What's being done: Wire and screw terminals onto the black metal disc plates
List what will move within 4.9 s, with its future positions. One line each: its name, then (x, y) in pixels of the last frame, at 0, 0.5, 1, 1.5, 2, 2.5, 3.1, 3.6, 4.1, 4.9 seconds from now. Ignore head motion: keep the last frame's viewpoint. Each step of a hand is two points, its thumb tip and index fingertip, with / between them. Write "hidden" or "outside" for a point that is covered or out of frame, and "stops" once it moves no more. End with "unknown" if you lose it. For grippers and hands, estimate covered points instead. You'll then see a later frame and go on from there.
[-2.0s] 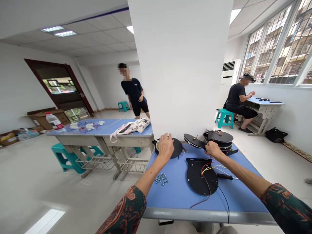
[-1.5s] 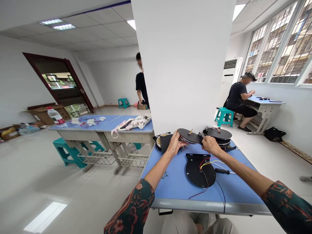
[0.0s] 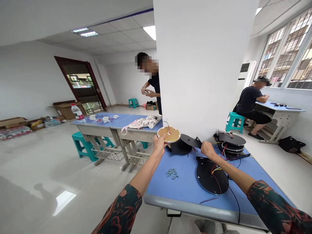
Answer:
black metal disc plate: (191, 140) (195, 136) (201, 142) (204, 145) stops
tan round board with wires: (169, 135) (186, 138) (199, 147) (203, 152) hidden hidden hidden hidden hidden hidden
black metal disc plate: (231, 138) (231, 138) (231, 138) (231, 138) (231, 138) (228, 137) (218, 141) (198, 148) (195, 154) (195, 160)
left hand: (165, 135)/(163, 133) (184, 138)/(182, 135) (201, 145)/(197, 141) (196, 147)/(193, 143) (220, 139)/(216, 138) (220, 134)/(220, 135) (203, 134)/(207, 138) (182, 137)/(188, 143) unknown
right hand: (197, 147)/(200, 144) (207, 145)/(206, 147) unknown

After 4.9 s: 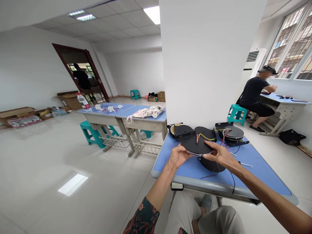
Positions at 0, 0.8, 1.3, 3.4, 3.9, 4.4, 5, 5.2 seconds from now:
black metal disc plate: (197, 144) (196, 139) (206, 118) (204, 131) stops
tan round board with wires: (196, 153) (199, 149) (187, 139) (193, 131) stops
black metal disc plate: (232, 132) (232, 132) hidden (233, 131) (233, 132) (238, 125) (221, 134) (207, 138)
left hand: (186, 149)/(189, 141) (196, 148)/(195, 140) (184, 139)/(184, 132) (225, 131)/(221, 131) (227, 133)/(222, 132) unknown
right hand: (202, 155)/(203, 141) (210, 141)/(211, 142) (218, 121)/(222, 125) unknown

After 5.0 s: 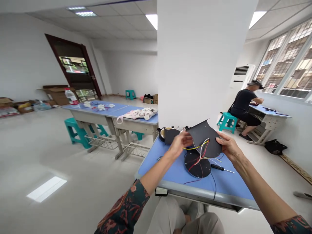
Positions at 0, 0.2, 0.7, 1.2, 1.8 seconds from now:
black metal disc plate: (205, 139) (193, 142) (186, 153) (183, 157) (187, 169)
tan round board with wires: hidden hidden (186, 160) (181, 165) (181, 178)
left hand: (185, 130)/(189, 134) (181, 134)/(190, 135) (172, 139)/(185, 145) (169, 146)/(179, 149) (173, 155)/(184, 154)
right hand: (214, 138)/(214, 132) (200, 142)/(198, 137) (186, 150)/(192, 151) (187, 146)/(189, 147) (184, 147)/(186, 152)

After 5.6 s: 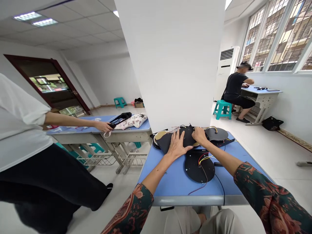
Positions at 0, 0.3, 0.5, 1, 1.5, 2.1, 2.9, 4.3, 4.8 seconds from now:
black metal disc plate: (184, 136) (180, 133) (179, 134) (179, 134) (179, 136) (178, 136) (177, 135) (176, 135) (194, 134)
left hand: (191, 147)/(184, 131) (182, 143)/(182, 134) (182, 142)/(185, 135) (180, 144)/(182, 134) (178, 147)/(179, 135) (178, 146)/(177, 133) (172, 142)/(175, 131) (166, 146)/(164, 135) (168, 145)/(167, 136)

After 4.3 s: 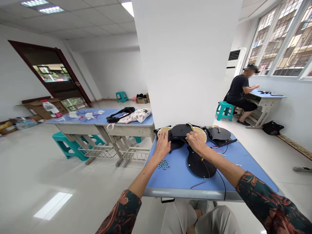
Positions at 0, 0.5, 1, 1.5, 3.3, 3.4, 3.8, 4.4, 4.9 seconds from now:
black metal disc plate: (181, 131) (199, 131) (195, 129) (197, 134) stops
black metal disc plate: (219, 133) (219, 133) (219, 133) (216, 133) (222, 132) (226, 129) (230, 135) (225, 142) (221, 141)
left hand: (169, 141)/(168, 131) (171, 141)/(170, 132) (184, 142)/(184, 131) (182, 142)/(182, 131) (193, 142)/(191, 133) (194, 140)/(192, 132) (215, 132)/(220, 132) (218, 143)/(212, 129) (213, 143)/(206, 130)
right hand: (189, 137)/(188, 139) (206, 138)/(207, 143) (201, 139)/(202, 142) (215, 131)/(215, 131) (232, 126)/(232, 127) (237, 124)/(237, 126) (241, 136)/(248, 138) (235, 145)/(239, 145) (233, 144)/(236, 145)

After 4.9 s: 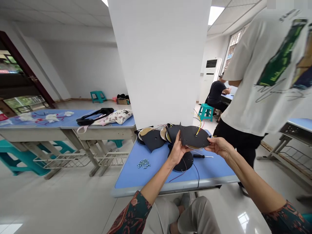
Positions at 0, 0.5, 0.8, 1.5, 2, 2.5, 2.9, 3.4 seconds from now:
black metal disc plate: (195, 136) (192, 137) (192, 136) (200, 131) (212, 130) (208, 134) (205, 149) (231, 161)
tan round board with wires: (194, 147) (191, 147) (191, 147) (195, 145) (196, 149) (198, 147) (203, 160) (226, 171)
left hand: (187, 138)/(183, 128) (189, 146)/(183, 133) (192, 147)/(184, 131) (193, 146)/(185, 133) (192, 150)/(185, 135) (196, 145)/(191, 137) (200, 146)/(198, 144) (229, 156)/(224, 148)
right hand: (206, 139)/(207, 139) (200, 141)/(203, 148) (194, 146)/(198, 146) (212, 138)/(209, 143) (218, 134)/(218, 136) (217, 145)/(216, 150) (213, 165)/(210, 158) (234, 166)/(236, 169)

